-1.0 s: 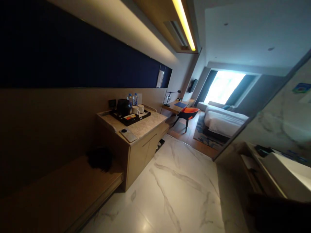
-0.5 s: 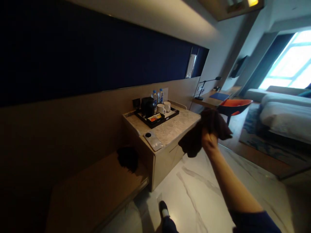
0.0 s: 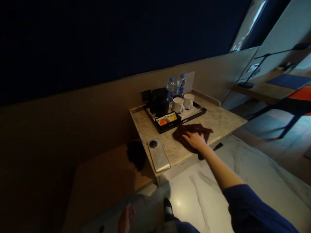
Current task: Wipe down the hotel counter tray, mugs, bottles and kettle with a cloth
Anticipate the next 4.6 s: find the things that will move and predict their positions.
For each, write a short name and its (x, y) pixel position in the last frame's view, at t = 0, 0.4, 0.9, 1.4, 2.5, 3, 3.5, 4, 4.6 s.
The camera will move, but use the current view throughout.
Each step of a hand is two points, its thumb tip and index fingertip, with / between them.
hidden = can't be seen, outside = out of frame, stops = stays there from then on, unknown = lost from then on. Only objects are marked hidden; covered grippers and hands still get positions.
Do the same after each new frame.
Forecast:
dark brown cloth: (193, 136) (188, 136) (184, 140) stops
silver smartphone: (158, 155) (158, 155) (156, 154) (152, 163) (130, 156) (126, 157) (133, 153) (132, 148) (128, 144)
left hand: (125, 205)/(131, 203) (140, 174)/(142, 174) (136, 163)/(142, 164) (131, 154)/(140, 153) (116, 145)/(128, 142) (111, 138)/(123, 138) (115, 149)/(127, 150) (122, 145)/(130, 146) (119, 141)/(128, 139)
right hand: (183, 136)/(185, 134) (179, 138)/(181, 134) (157, 170)/(156, 154) (149, 180)/(153, 161) (136, 160)/(131, 158) (133, 163)/(129, 158) (138, 158)/(135, 155) (131, 156)/(134, 147) (123, 161)/(133, 146)

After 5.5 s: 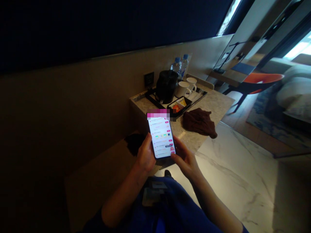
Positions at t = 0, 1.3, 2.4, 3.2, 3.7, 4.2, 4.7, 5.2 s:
silver smartphone: (161, 136) (160, 135) (163, 136) (162, 138) (162, 139) (160, 138) (165, 140) (168, 142)
left hand: (150, 133)/(159, 130) (148, 133)/(157, 130) (152, 134)/(160, 132) (152, 133)/(158, 133) (152, 134)/(159, 134) (148, 134)/(157, 133) (154, 137)/(161, 136) (156, 139)/(162, 137)
right hand: (171, 153)/(172, 136) (169, 150)/(170, 136) (173, 148)/(173, 140) (171, 149)/(171, 141) (171, 151)/(171, 141) (169, 150)/(170, 141) (176, 135)/(180, 124) (177, 129)/(179, 120)

